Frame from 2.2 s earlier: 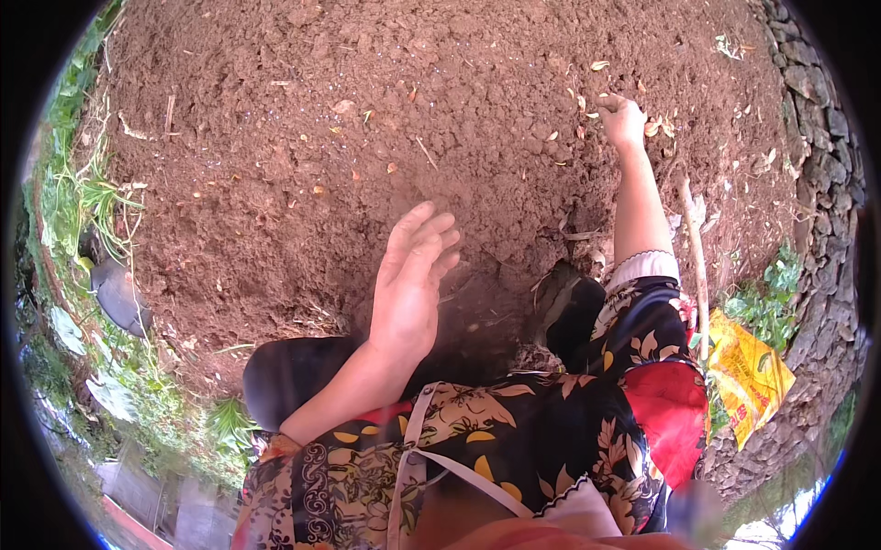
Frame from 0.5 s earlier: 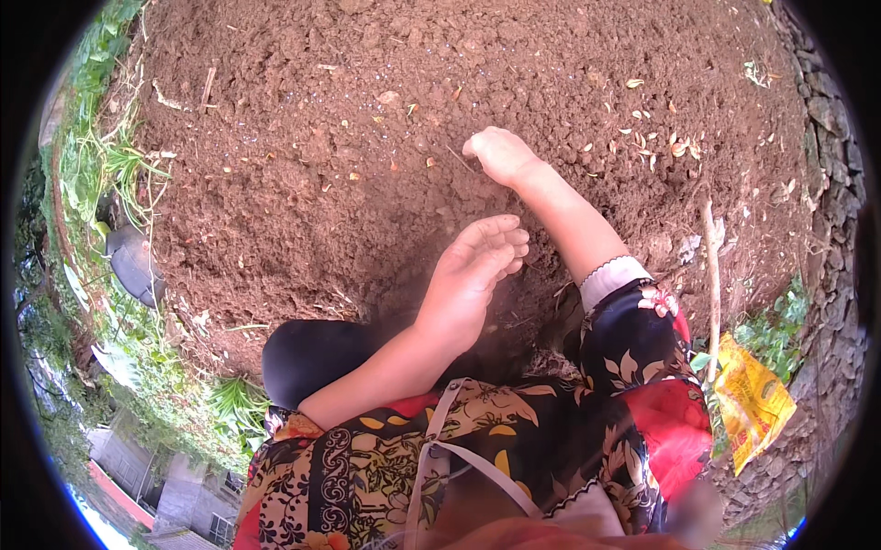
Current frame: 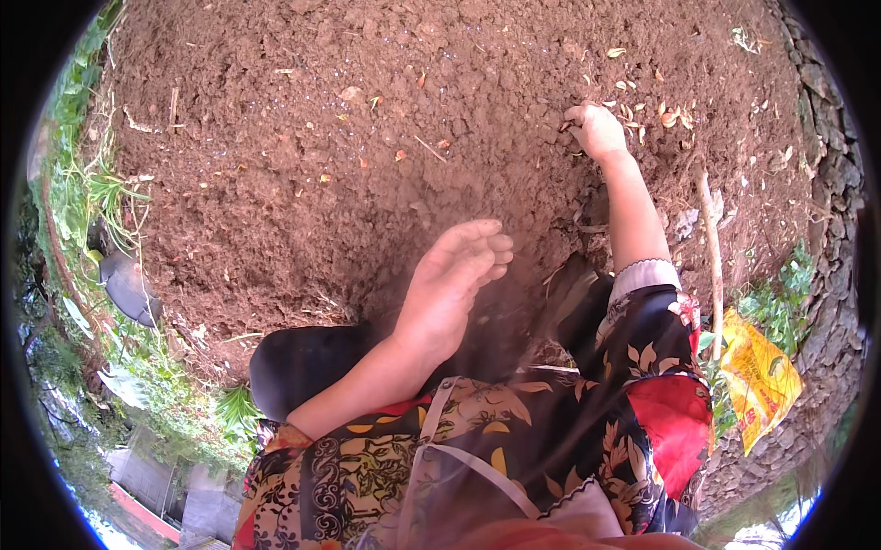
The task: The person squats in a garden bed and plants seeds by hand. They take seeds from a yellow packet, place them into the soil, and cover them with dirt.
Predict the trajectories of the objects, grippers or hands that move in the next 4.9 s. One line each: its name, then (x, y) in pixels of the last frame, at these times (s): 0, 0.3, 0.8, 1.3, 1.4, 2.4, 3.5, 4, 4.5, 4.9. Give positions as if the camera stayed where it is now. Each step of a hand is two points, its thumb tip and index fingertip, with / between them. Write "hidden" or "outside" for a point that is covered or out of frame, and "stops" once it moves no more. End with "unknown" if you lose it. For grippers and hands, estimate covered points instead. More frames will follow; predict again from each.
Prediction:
left hand: (490, 248)/(495, 226) (498, 254)/(506, 230) (494, 253)/(503, 230) (489, 249)/(494, 223) (487, 254)/(493, 228) (503, 268)/(510, 243) (492, 256)/(502, 235) (493, 260)/(504, 237) (480, 257)/(491, 232) (479, 232)/(485, 214)
right hand: (575, 128)/(570, 119) (573, 118)/(575, 113) (456, 74)/(463, 70) (468, 73)/(466, 69) (500, 62)/(501, 53) (523, 125)/(519, 117) (536, 150)/(533, 143) (474, 124)/(475, 126) (501, 124)/(495, 124) (661, 155)/(661, 154)

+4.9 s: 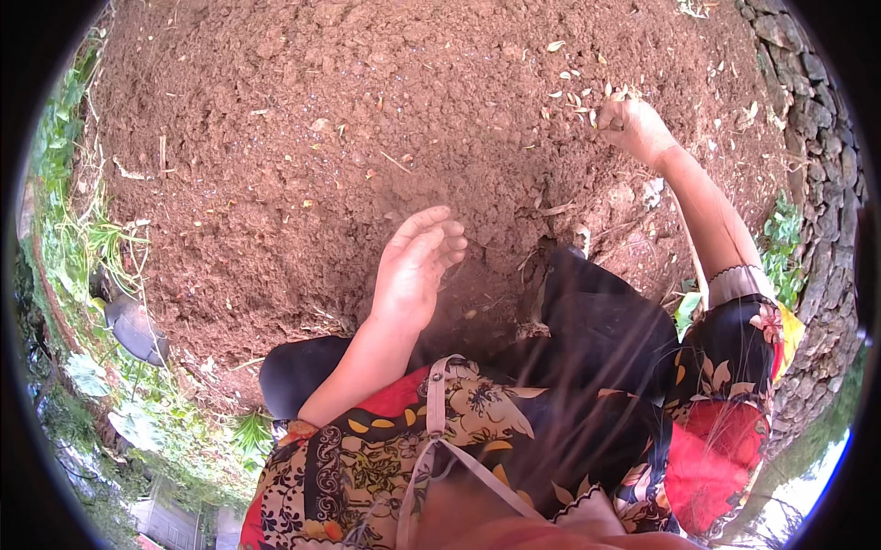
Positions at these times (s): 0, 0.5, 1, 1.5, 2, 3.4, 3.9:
slender pale garlic clove: hidden (533, 53) (533, 53) (522, 54) (437, 77) hidden hidden
left hand: (440, 228)/(445, 213) (461, 181)/(459, 172) (520, 125)/(533, 128) (502, 113)/(510, 116) (471, 129)/(462, 120) (484, 165)/(492, 156) (476, 167)/(483, 158)
right hand: (608, 134)/(608, 133) (537, 120)/(541, 114) (558, 73)/(551, 67) (524, 58)/(525, 53) (444, 69)/(443, 70) (466, 122)/(466, 120) (454, 135)/(451, 136)

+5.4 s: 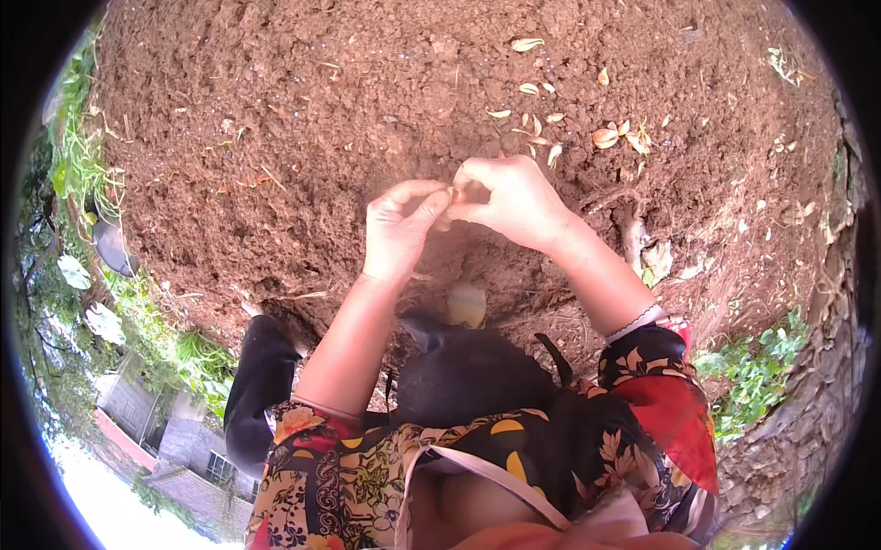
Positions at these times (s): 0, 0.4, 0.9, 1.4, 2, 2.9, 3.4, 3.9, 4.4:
round orange garlic clove: (454, 194) (443, 209) (405, 75) (397, 74) (388, 72) stops
plump orange-pink garlic piece: (604, 137) (604, 137) (604, 137) (604, 137) (604, 137) (604, 137) (602, 137) (600, 137) (493, 186)
left hand: (445, 203)/(444, 188) (435, 204)/(435, 196) (376, 187)/(382, 184) (379, 187)/(386, 183) (408, 203)/(405, 186) (360, 191)/(363, 184) (342, 201)/(346, 194) (380, 191)/(384, 182) (487, 201)/(476, 164)
right hand: (454, 212)/(466, 192) (442, 222)/(453, 206) (408, 77)/(406, 68) (402, 64)/(400, 63) (426, 210)/(420, 196) (391, 142)/(392, 144) (554, 110)/(545, 91) (604, 142)/(606, 125) (507, 195)/(507, 173)

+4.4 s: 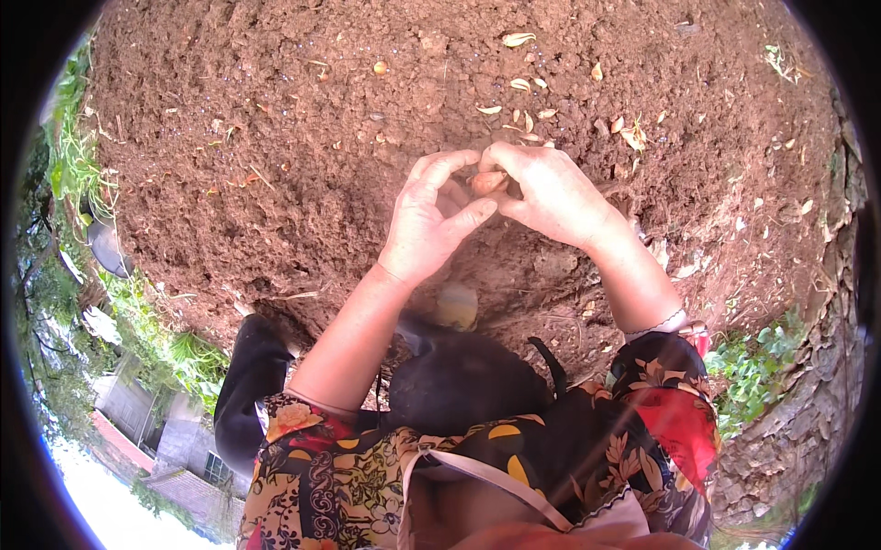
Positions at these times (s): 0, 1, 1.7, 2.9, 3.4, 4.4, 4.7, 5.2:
plump orange-pink garlic piece: (486, 181) hidden (469, 55) stops
orange-pink garlic clove: hidden (385, 180) (404, 193) hidden (435, 134) stops
left hand: (479, 198)/(468, 160) (366, 166)/(383, 157) (417, 188)/(401, 163) (391, 182)/(387, 168) (379, 193)/(379, 179) (371, 191)/(374, 177) (368, 188)/(370, 174) (369, 185)/(369, 171)
right hand: (500, 192)/(500, 168) (477, 48)/(472, 44) (424, 214)/(409, 183) (452, 132)/(446, 131) (528, 49)/(522, 36) (546, 47)/(549, 44) (542, 50)/(536, 45) (534, 49)/(528, 43)

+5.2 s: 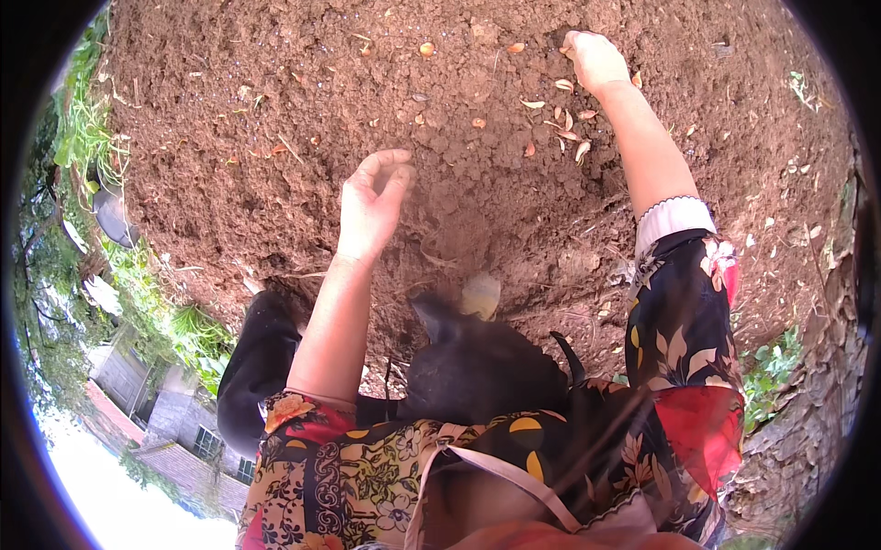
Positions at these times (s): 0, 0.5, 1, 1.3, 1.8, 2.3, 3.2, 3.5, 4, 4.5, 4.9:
large cream garlic clove: hidden (494, 132) (492, 140) (523, 100) (497, 70) (473, 46) stops
left hand: (407, 169)/(408, 155) (480, 131)/(487, 120) (481, 138)/(481, 131) (435, 118)/(437, 121) (426, 133)/(426, 135) (431, 155)/(432, 151) (429, 157)/(434, 153) (423, 156)/(428, 153) (413, 170)/(417, 162) (430, 170)/(434, 164) (437, 165)/(443, 157)
right hand: (576, 51)/(570, 44) (506, 133)/(505, 132) (500, 147)/(499, 146) (532, 102)/(532, 98) (475, 37)/(471, 37) (586, 106)/(577, 91) (578, 53)/(572, 44) (566, 48)/(567, 43) (550, 89)/(543, 79) (537, 118)/(531, 111) (535, 130)/(527, 121)

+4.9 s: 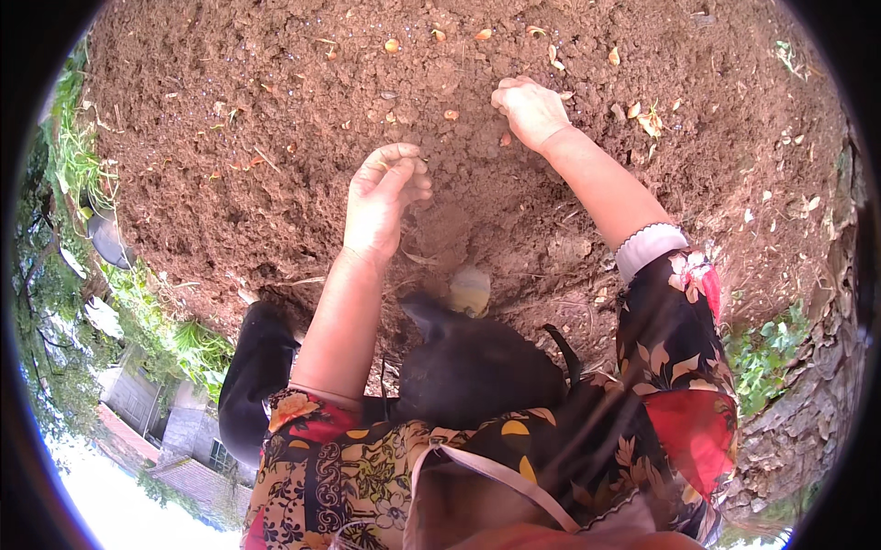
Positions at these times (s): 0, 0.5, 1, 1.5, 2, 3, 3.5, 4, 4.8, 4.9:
pointed tan garlic clove: (614, 56) (614, 56) (614, 56) (614, 56) (614, 56) (614, 56) (584, 43) hidden hidden hidden
left hand: (408, 159)/(414, 151) (415, 169)/(421, 161) (419, 165)/(424, 156) (422, 163)/(427, 151) (425, 165)/(430, 152) (400, 169)/(406, 159) (402, 162)/(407, 152) unknown
right hand: (513, 116)/(503, 107) (569, 94)/(565, 83) (560, 82)/(558, 75) (558, 106)/(558, 102) (547, 105)/(541, 101) (599, 86)/(599, 79) (584, 41)/(587, 36) (582, 54)/(577, 45) (578, 47)/(586, 46) (599, 43)/(598, 37)

